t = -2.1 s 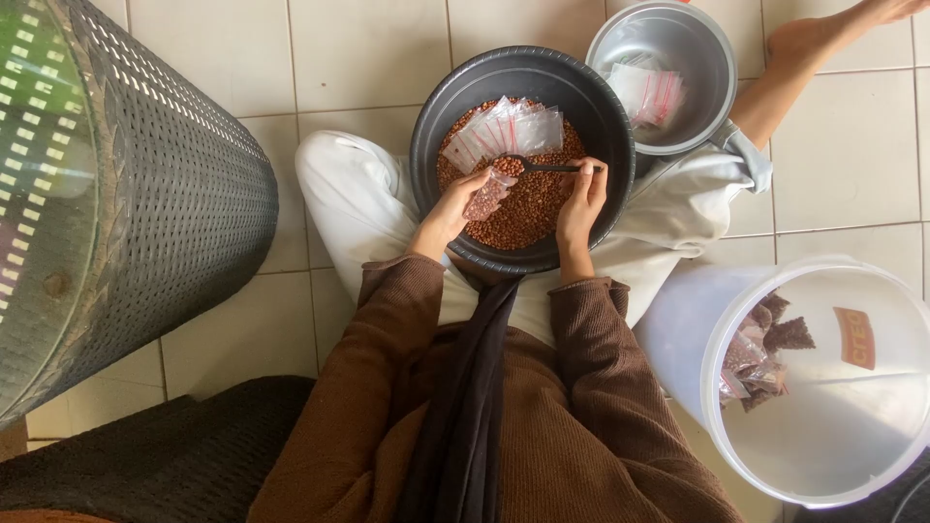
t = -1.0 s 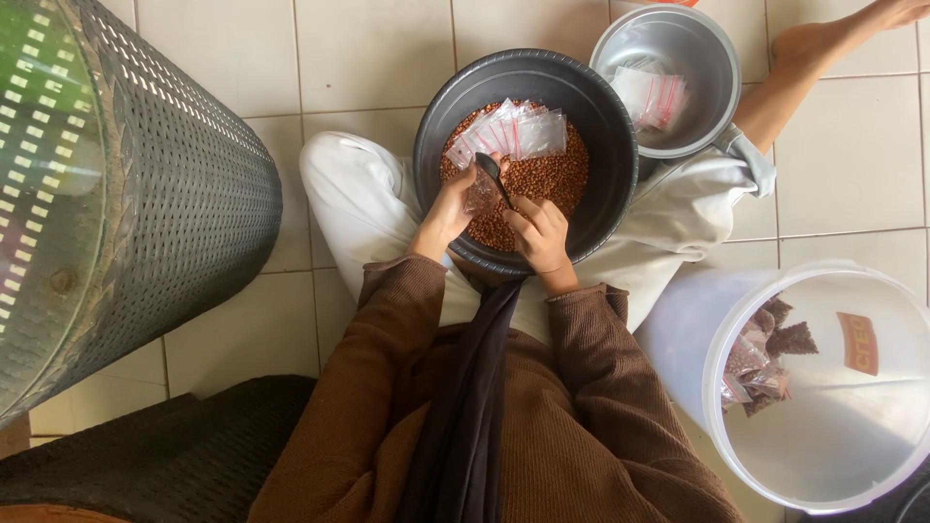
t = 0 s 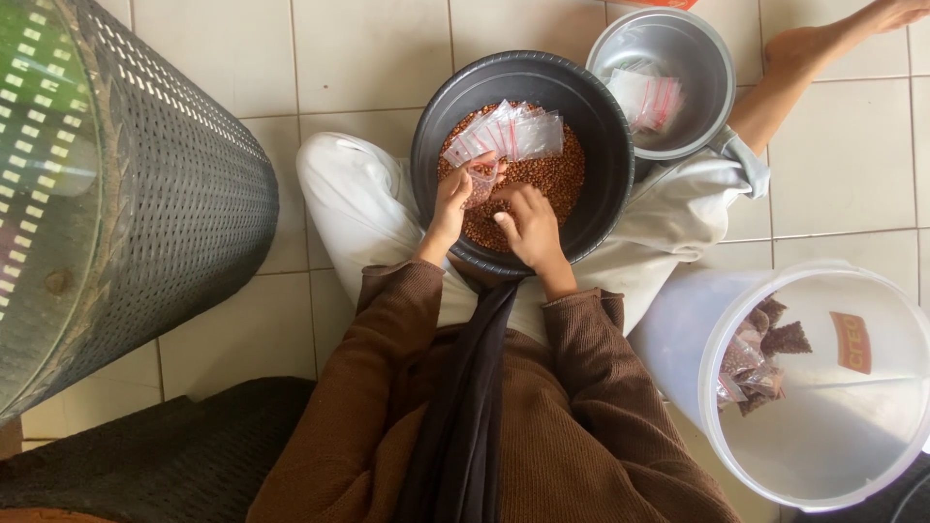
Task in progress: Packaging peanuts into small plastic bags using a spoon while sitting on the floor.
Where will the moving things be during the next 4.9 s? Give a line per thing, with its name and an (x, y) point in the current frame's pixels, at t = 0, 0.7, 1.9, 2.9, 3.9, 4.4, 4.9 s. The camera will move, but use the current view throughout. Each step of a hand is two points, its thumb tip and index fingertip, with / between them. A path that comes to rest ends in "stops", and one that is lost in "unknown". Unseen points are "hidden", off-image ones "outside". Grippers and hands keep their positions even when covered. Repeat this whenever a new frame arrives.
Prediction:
small clear zip bag: (481, 183) (505, 188) (507, 201) (508, 206) (504, 203) (516, 198) (523, 199)
left hand: (464, 171)/(492, 155) (516, 194)/(514, 175) (500, 176)/(506, 174) (503, 189)/(504, 191) (499, 187)/(496, 190) (508, 192)/(509, 185) (516, 199)/(512, 188)
right hand: (493, 212)/(494, 196) (503, 202)/(519, 185) (525, 188)/(517, 188) (515, 194)/(522, 196) (511, 193)/(516, 193) (525, 194)/(530, 195) (531, 192)/(533, 193)

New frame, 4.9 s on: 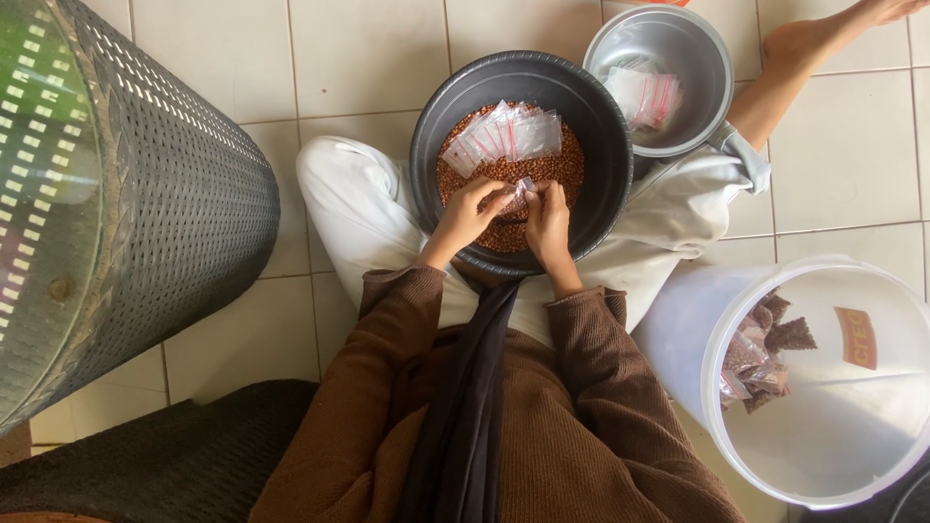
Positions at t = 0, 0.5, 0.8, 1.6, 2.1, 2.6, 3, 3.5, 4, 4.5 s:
small clear zip bag: (519, 198) (516, 203) (515, 197) (519, 194) (535, 180) (650, 161) (617, 139) hidden hidden hidden
small clear zip bag: (538, 135) (538, 135) (538, 135) (538, 135) (538, 135) (538, 135) (538, 135) (538, 135) (538, 135) (513, 138)
left hand: (512, 198)/(508, 188) (510, 198)/(514, 186) (503, 192)/(500, 176) (506, 191)/(504, 172) (527, 178)/(519, 154) (621, 162)/(612, 130) (596, 141)/(579, 94) (584, 169)/(586, 115) (497, 155)/(494, 136) (497, 157)/(488, 141)
right hand: (527, 190)/(529, 192) (535, 190)/(530, 190) (541, 183)/(536, 182) (538, 187)/(539, 187) (531, 188)/(550, 188) (667, 177)/(690, 144) (652, 147)/(684, 110) (630, 161)/(639, 130) (522, 167)/(528, 153) (526, 157)/(533, 149)

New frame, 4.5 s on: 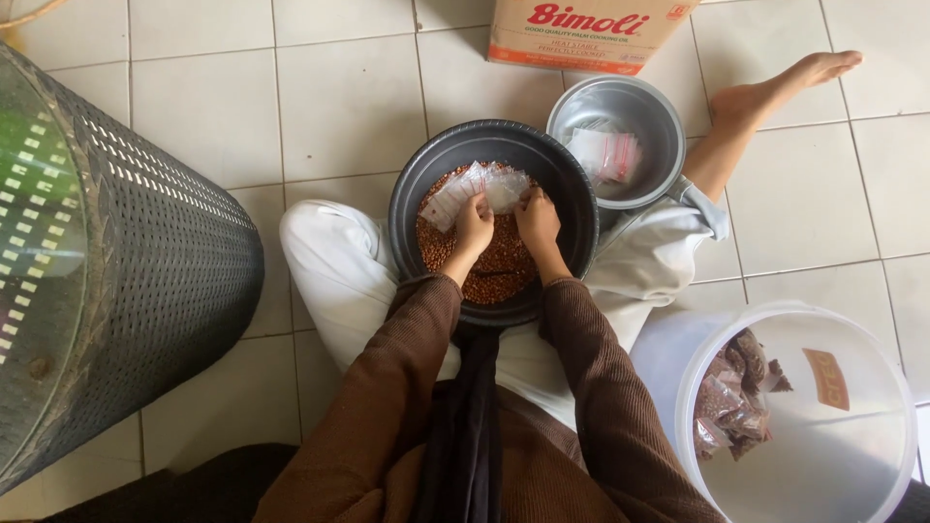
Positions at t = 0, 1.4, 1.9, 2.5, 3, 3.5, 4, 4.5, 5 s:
black spoon: (497, 273) (497, 273) (497, 273) (497, 273) hidden hidden hidden (507, 269) (527, 220)
small clear zip bag: (506, 192) (494, 230) (520, 254) (520, 246) (505, 250) (486, 262) (488, 260) (474, 229) (471, 215)
left hand: (491, 209)/(482, 193) (491, 208)/(489, 209) (507, 223)/(511, 221) (506, 224)/(504, 223) (503, 225)/(505, 222) (507, 222)/(502, 228) (500, 236)/(503, 232) (483, 208)/(469, 191) (490, 214)/(468, 186)
right hand: (518, 208)/(525, 200) (496, 217)/(509, 206) (504, 230)/(500, 238) (507, 224)/(504, 233) (527, 214)/(516, 224) (496, 233)/(498, 231) (503, 227)/(495, 240) (507, 281)/(495, 262) (548, 207)/(524, 213)

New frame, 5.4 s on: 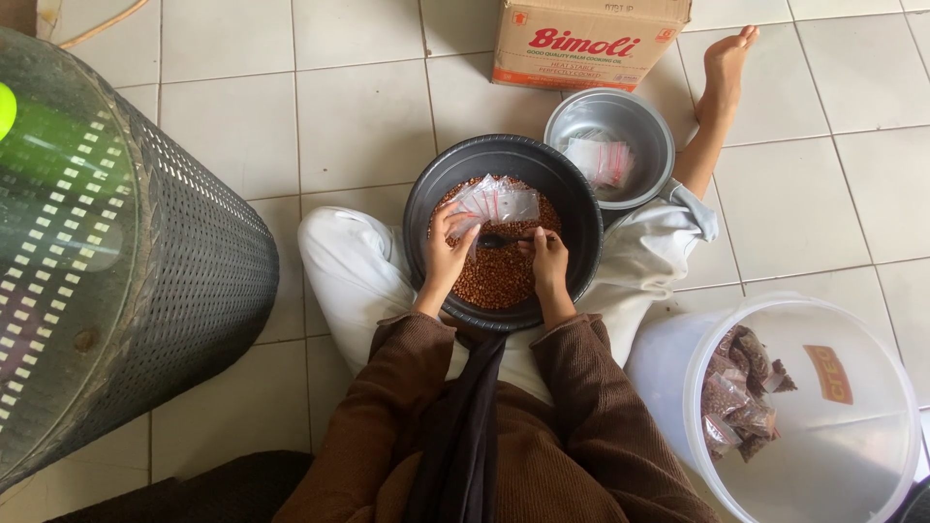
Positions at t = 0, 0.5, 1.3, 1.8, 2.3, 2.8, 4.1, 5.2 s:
black spoon: (510, 240) (511, 248) (534, 223) (520, 229) (505, 227) (525, 231) (493, 217) (525, 225)
small clear zip bag: (464, 230) (464, 228) (468, 228) (480, 234) (477, 233) (449, 228) (471, 251) (465, 240)
left hand: (479, 226)/(457, 201) (483, 229)/(455, 200) (490, 232)/(462, 202) (496, 245)/(473, 205) (493, 238)/(470, 204) (430, 209)/(445, 198) (464, 217)/(489, 228) (448, 206)/(482, 208)
right hand: (543, 228)/(531, 231) (549, 228)/(534, 233) (579, 222)/(561, 222) (556, 223)/(538, 227) (529, 239)/(522, 233) (564, 233)/(550, 233) (498, 200)/(491, 197) (550, 209)/(545, 214)

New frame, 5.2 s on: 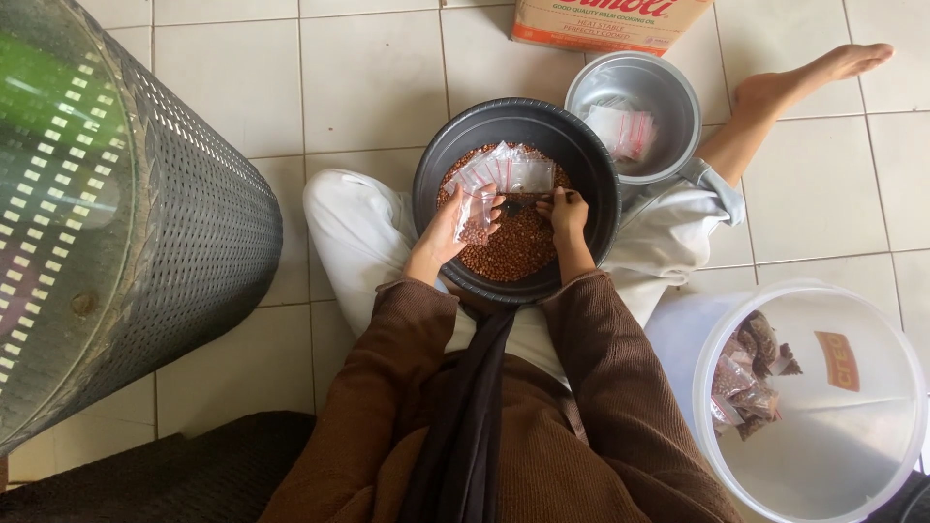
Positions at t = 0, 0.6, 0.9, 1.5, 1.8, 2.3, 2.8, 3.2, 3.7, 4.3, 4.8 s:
black spoon: (535, 202) (514, 224) (524, 226) (522, 174) (490, 192) (547, 173) (529, 197) (521, 209) (516, 215) (537, 206) (519, 175)
right hand: (562, 187)/(556, 191) (522, 190)/(522, 202) (548, 188)/(538, 193) (561, 143)/(550, 144) (493, 177)/(487, 171) (594, 156)/(579, 155) (573, 181)/(561, 183) (554, 187)/(543, 193) (535, 190)/(525, 200) (577, 175)/(562, 179) (562, 142)/(546, 146)

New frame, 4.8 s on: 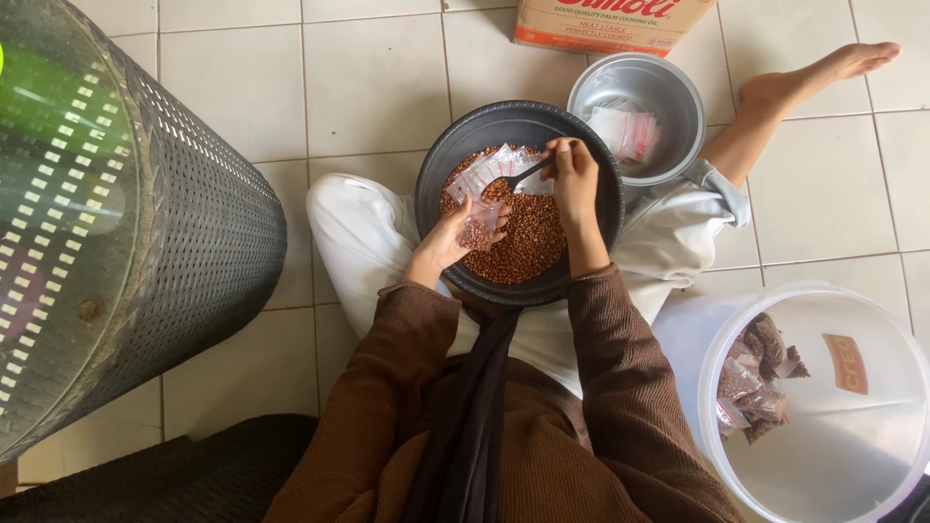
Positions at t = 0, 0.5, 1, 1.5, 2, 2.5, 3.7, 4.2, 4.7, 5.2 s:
black spoon: (523, 174) (482, 190) (536, 179) (512, 193) (492, 224) (507, 244) (500, 184) (501, 180) (536, 189) (506, 206)
small clear zip bag: (481, 224) (477, 222) (456, 202) (459, 204) (459, 207) (458, 208) (481, 223) (479, 221) (464, 207) (466, 209)
left hand: (468, 192)/(498, 198) (456, 192)/(486, 194) (427, 177)/(462, 166) (429, 176)/(463, 166) (430, 178)/(464, 168) (430, 178)/(465, 168) (470, 196)/(497, 199) (458, 183)/(484, 214) (440, 180)/(473, 171) (440, 179)/(475, 171)
right hand: (566, 141)/(550, 145) (485, 177)/(477, 179) (581, 161)/(566, 163) (554, 183)/(539, 185) (512, 194)/(502, 202) (511, 204)/(505, 210) (520, 156)/(506, 157) (532, 172)/(512, 167) (583, 188)/(570, 184) (526, 192)/(513, 198)

